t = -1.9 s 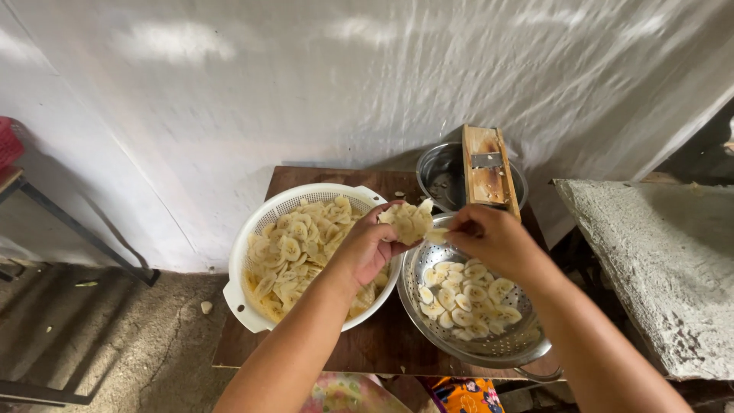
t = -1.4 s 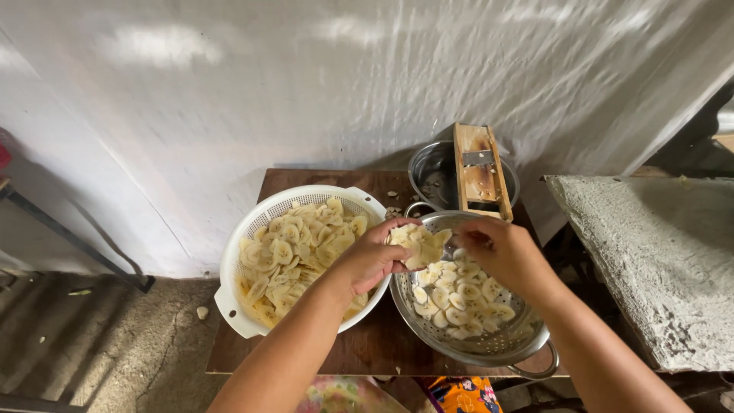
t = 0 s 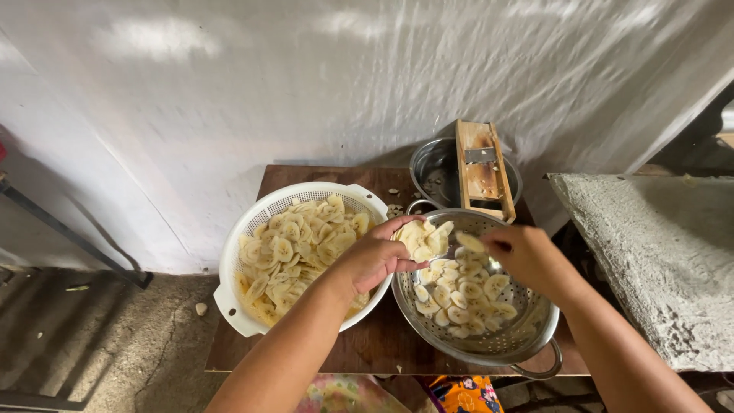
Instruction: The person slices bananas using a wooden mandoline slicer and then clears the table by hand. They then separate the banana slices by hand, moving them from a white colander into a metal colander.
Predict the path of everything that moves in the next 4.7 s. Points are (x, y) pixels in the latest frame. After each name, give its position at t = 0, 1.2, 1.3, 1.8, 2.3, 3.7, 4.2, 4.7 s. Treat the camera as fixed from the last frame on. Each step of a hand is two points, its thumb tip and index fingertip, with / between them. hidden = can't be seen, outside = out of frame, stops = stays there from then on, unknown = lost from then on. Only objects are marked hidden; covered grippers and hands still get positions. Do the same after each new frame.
handful of banana slices: (423, 240) (414, 240) (415, 240) (424, 249) (421, 254) (426, 252) (421, 253) (418, 252)
left hand: (408, 252)/(426, 220) (413, 244)/(419, 220) (413, 247)/(421, 222) (417, 257)/(429, 230) (419, 264)/(430, 243) (413, 255)/(426, 235) (413, 249)/(427, 245) (416, 252)/(430, 249)
right hand: (487, 249)/(481, 239) (459, 282)/(463, 272) (465, 291)/(467, 288) (438, 263)/(437, 217) (440, 264)/(436, 247) (476, 273)/(471, 264) (454, 283)/(432, 259) (445, 276)/(431, 259)

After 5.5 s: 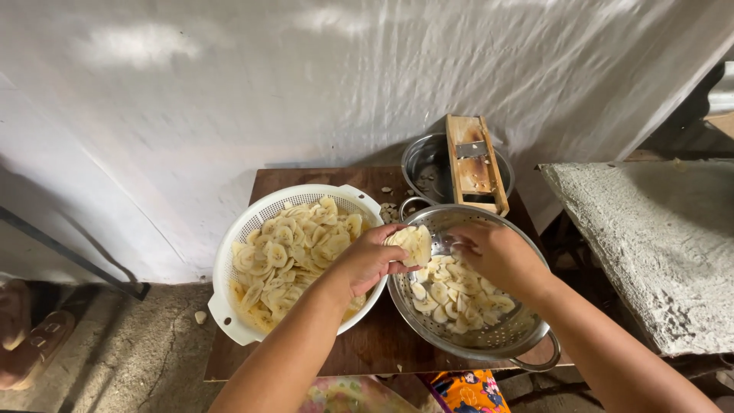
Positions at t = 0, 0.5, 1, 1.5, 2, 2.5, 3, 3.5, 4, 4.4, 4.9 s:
left hand: (405, 251)/(412, 229) (409, 259)/(423, 241) (402, 265)/(419, 235) (407, 260)/(423, 231) (407, 261)/(423, 234) (409, 258)/(422, 233) (411, 252)/(416, 227) (407, 256)/(415, 224) (407, 253)/(415, 222) (410, 251)/(416, 224) (409, 250)/(406, 218)
right hand: (457, 252)/(451, 231) (438, 273)/(419, 261) (474, 239)/(472, 229) (438, 275)/(431, 259) (432, 265)/(425, 253) (430, 264)/(425, 254) (430, 260)/(424, 247) (458, 228)/(457, 226) (435, 260)/(422, 246) (425, 261)/(415, 248) (462, 221)/(457, 216)

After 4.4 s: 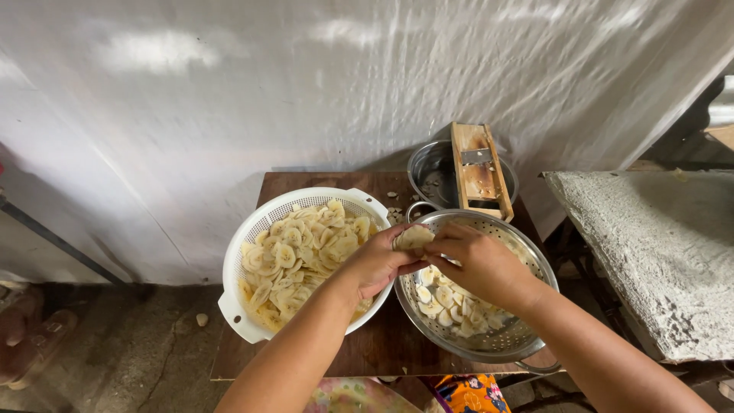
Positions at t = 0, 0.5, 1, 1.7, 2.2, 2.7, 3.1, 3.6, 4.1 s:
right hand: (434, 263)/(425, 250) (471, 225)/(465, 220) (494, 255)/(495, 254) (435, 263)/(431, 248) (437, 258)/(433, 250) (438, 256)/(434, 245) (443, 253)/(438, 243) (493, 251)/(491, 246) (450, 242)/(440, 235)

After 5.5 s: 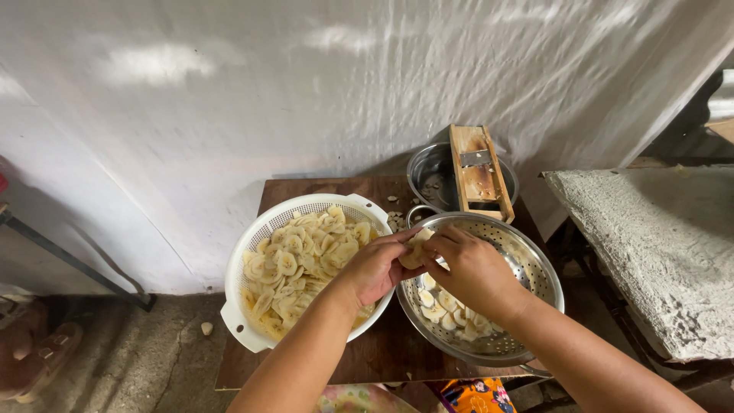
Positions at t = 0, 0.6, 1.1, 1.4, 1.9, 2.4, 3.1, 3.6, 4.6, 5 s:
left hand: (406, 246)/(424, 226) (420, 254)/(428, 234) (421, 257)/(430, 235) (421, 257)/(428, 234) (421, 256)/(426, 231) (418, 257)/(422, 232) (408, 247)/(421, 230) (412, 254)/(426, 236) (413, 257)/(426, 232) (420, 256)/(429, 236)
right hand: (427, 260)/(429, 248) (433, 258)/(430, 249) (435, 255)/(433, 248) (430, 260)/(428, 250) (430, 260)/(430, 251) (467, 234)/(464, 226) (459, 249)/(456, 239) (437, 251)/(431, 241) (426, 264)/(419, 246) (433, 249)/(426, 239)

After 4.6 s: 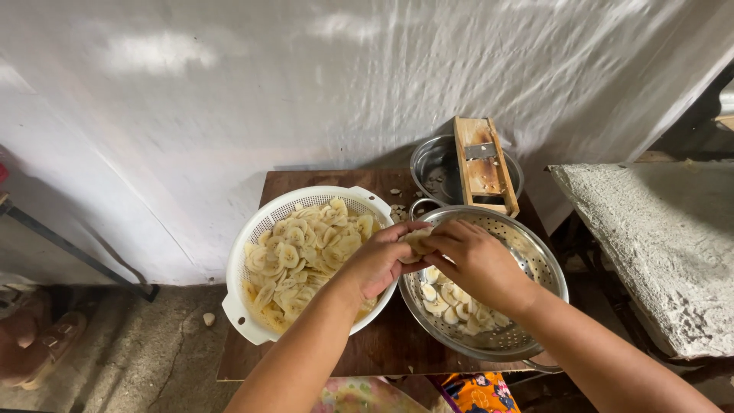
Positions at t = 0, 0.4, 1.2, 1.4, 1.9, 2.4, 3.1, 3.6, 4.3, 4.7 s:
handful of banana slices: (416, 243) (419, 246) (416, 245) (417, 241) (416, 239) (415, 242) (410, 235) (405, 222) (418, 238) (411, 241)
left hand: (415, 252)/(429, 228) (423, 252)/(432, 231) (424, 251)/(432, 233) (419, 250)/(429, 229) (417, 243)/(426, 228) (417, 247)/(427, 228) (425, 243)/(426, 228) (404, 228)/(404, 217) (423, 239)/(424, 231) (409, 249)/(416, 219)
right hand: (430, 260)/(423, 241) (437, 244)/(430, 234) (438, 251)/(430, 237) (447, 230)/(444, 221) (472, 247)/(466, 245) (449, 233)/(444, 220) (432, 244)/(428, 230) (450, 248)/(445, 240) (443, 239)/(437, 228) (496, 265)/(480, 258)

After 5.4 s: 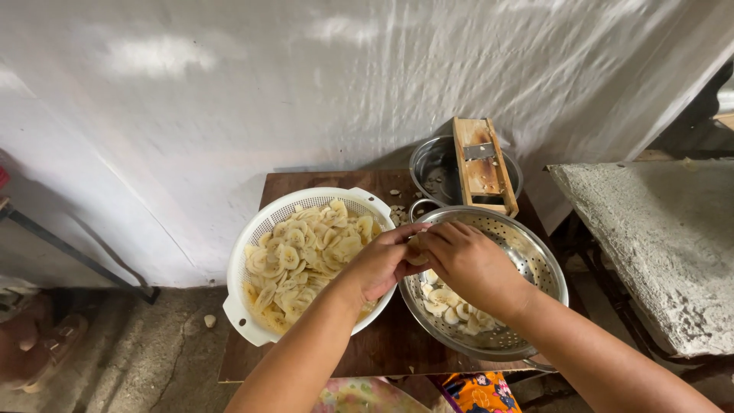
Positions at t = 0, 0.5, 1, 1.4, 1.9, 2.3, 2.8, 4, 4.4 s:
handful of banana slices: (415, 247) (415, 249) (415, 244) (422, 251) (413, 243) (421, 246) (409, 238) (411, 225) (414, 228)
left hand: (418, 247)/(432, 228) (421, 250)/(433, 235) (414, 250)/(428, 232) (424, 253)/(437, 243) (410, 247)/(422, 225) (418, 248)/(430, 231) (406, 227)/(419, 220) (410, 230)/(417, 215) (401, 222)/(414, 215)
right hand: (430, 262)/(423, 243) (432, 257)/(425, 234) (480, 233)/(477, 220) (466, 241)/(460, 228) (482, 259)/(472, 251) (474, 261)/(475, 252) (468, 234)/(463, 221) (424, 249)/(422, 234) (465, 227)/(460, 225)

